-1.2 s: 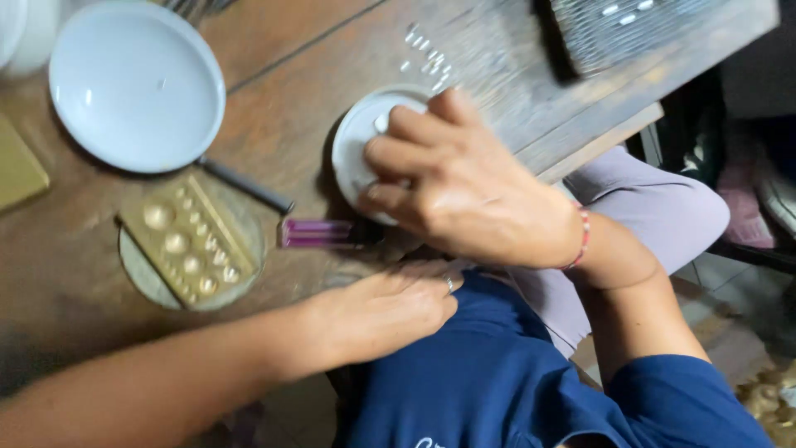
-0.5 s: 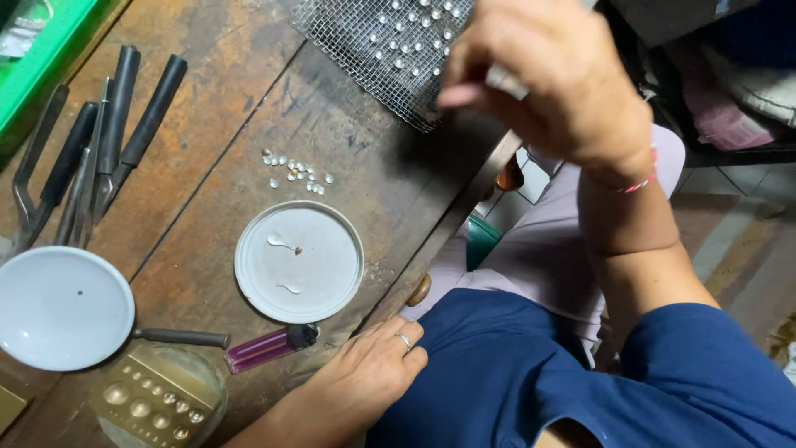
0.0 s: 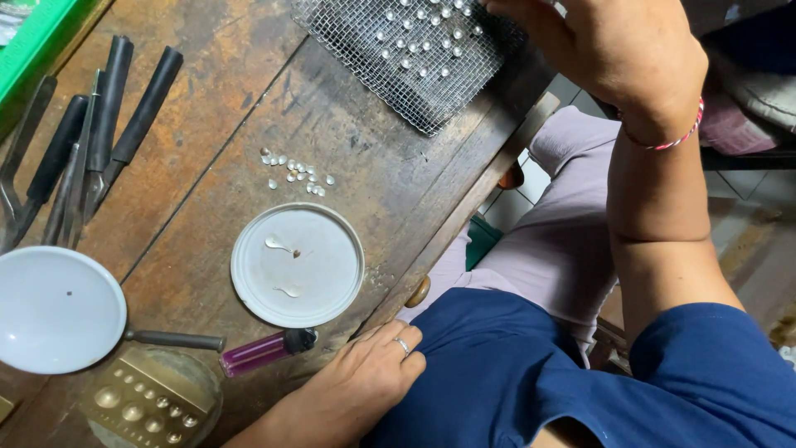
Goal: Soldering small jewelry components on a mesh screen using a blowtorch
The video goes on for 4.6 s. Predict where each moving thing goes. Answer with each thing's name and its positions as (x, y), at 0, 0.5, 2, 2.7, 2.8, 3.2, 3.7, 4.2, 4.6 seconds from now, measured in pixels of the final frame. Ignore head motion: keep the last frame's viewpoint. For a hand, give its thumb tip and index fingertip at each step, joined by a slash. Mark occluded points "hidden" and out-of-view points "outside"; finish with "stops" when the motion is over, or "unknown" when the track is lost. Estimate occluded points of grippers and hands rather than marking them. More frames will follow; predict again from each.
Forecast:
shallow white round lid: (297, 265) (297, 265) (297, 265) (297, 265) (297, 265) (297, 265) (301, 273) (188, 278) (180, 267)
left hand: (398, 365)/(403, 372) (399, 360)/(398, 372) (411, 342)/(406, 353) (310, 247)/(285, 245) (307, 236)/(288, 239) (287, 242)/(288, 247) (306, 188)/(308, 181) (256, 211)/(270, 208) unknown

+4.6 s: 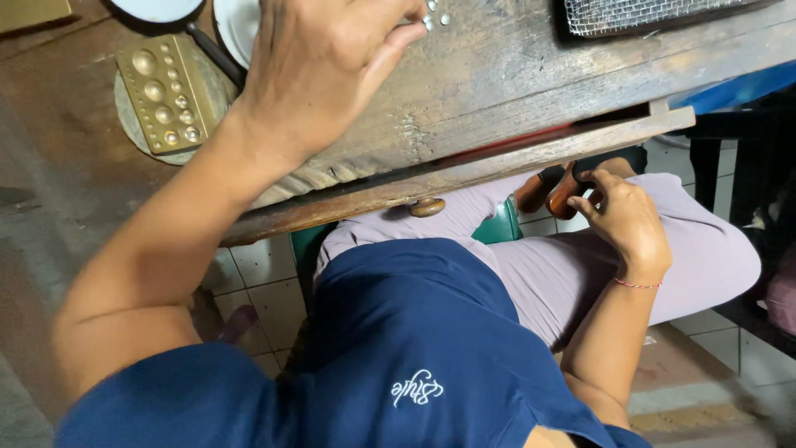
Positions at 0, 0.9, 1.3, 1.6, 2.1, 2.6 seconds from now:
tiny copper-brown jewelry piece: hidden (437, 60) hidden hidden hidden outside

